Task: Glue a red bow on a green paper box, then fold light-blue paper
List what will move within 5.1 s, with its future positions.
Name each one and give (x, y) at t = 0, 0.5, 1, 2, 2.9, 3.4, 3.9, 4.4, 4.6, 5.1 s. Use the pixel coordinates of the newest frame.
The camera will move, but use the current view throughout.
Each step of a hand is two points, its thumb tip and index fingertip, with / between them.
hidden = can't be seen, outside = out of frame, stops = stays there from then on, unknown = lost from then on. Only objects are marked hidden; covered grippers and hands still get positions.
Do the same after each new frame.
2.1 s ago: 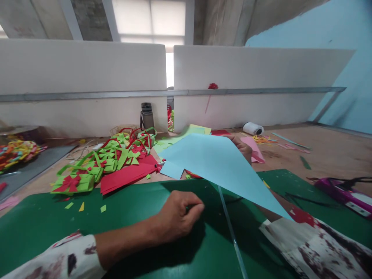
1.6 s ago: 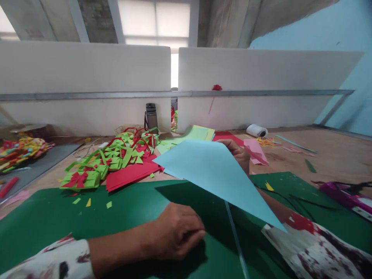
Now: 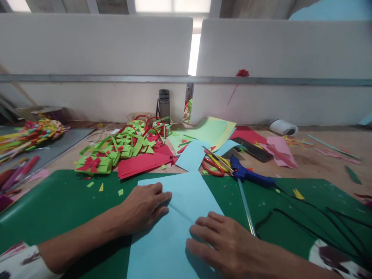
large light-blue paper sheet: (174, 219) (181, 215) (180, 220) (186, 197) (180, 227) (184, 222) (185, 224) (187, 219) stops
left hand: (165, 207)/(170, 200) (158, 198)/(173, 195) (160, 195)/(172, 194) (147, 206)/(137, 213) (147, 219)/(138, 222) (154, 198)/(157, 183) (197, 261)/(197, 211) (189, 238)/(196, 209) (188, 235)/(196, 207) (183, 231)/(193, 204)
right hand: (202, 269)/(190, 250) (227, 202)/(202, 197) (223, 234)/(203, 238) (220, 207)/(215, 213) (213, 232)/(233, 225) (203, 207)/(208, 213) (199, 204)/(209, 213) (201, 202)/(212, 213) (203, 202)/(213, 213) (202, 199)/(214, 212)

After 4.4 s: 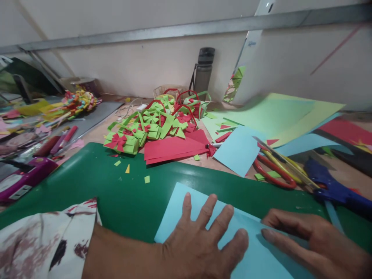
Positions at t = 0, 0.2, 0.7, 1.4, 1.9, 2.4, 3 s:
left hand: (233, 270)/(247, 232) (232, 265)/(246, 230) (224, 256)/(243, 224) outside/(238, 216) outside/(238, 215) outside/(237, 213) outside/(239, 216)
right hand: (257, 227)/(271, 245) (258, 225)/(270, 243) (258, 222)/(273, 242) (258, 220)/(272, 241) (258, 221)/(273, 242) (258, 222)/(272, 242) (255, 219)/(267, 237)

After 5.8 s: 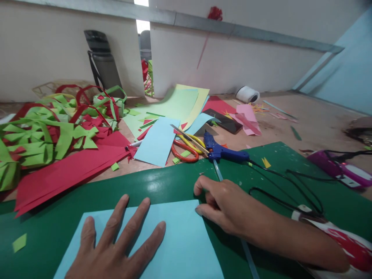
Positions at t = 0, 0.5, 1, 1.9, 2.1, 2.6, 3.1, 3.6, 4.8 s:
large light-blue paper sheet: (145, 242) (142, 246) (148, 252) (136, 256) (140, 259) (137, 258) (136, 259) (128, 242) (137, 228)
right hand: (201, 206)/(196, 200) (194, 222)/(189, 222) outside/(165, 227) outside/(172, 235) outside/(173, 235) outside/(178, 248) outside outside/(201, 247) outside/(172, 224)

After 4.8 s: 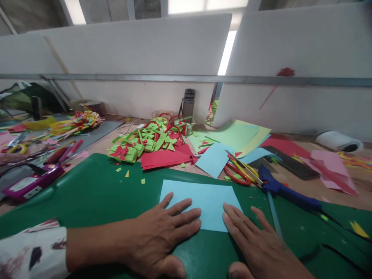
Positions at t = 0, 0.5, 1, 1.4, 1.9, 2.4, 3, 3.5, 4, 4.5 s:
left hand: outside/(209, 223) (148, 243)/(162, 223) (198, 263)/(213, 225) (192, 256)/(211, 234) (196, 252)/(213, 235) (193, 250)/(211, 235) (212, 274)/(223, 239) (197, 254)/(202, 234) (164, 234)/(174, 225) (146, 224)/(156, 220)
right hand: (225, 263)/(221, 219) (224, 264)/(222, 218) (217, 254)/(215, 218) (221, 261)/(205, 232) (248, 272)/(229, 240) (275, 277)/(254, 248) (235, 228)/(235, 234) (231, 225)/(234, 232) stops

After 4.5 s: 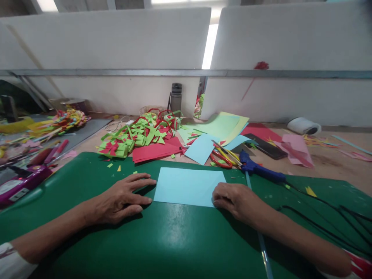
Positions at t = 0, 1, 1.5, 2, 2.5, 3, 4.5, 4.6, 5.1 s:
large light-blue paper sheet: (191, 186) (191, 189) (189, 187) (192, 188) (193, 187) (193, 184) (186, 198) (187, 189) (184, 186)
left hand: (141, 208)/(150, 205) (177, 197)/(172, 174) (165, 190)/(160, 173) (166, 197)/(168, 169) (169, 195)/(171, 165) (167, 193)/(168, 165) (154, 190)/(170, 181) (151, 183)/(167, 177) (150, 212)/(173, 197)
right hand: (215, 200)/(218, 206) (210, 197)/(211, 180) (225, 175)/(223, 176) (228, 167)/(226, 174) (222, 174)/(224, 175) (224, 173)/(224, 179) unknown

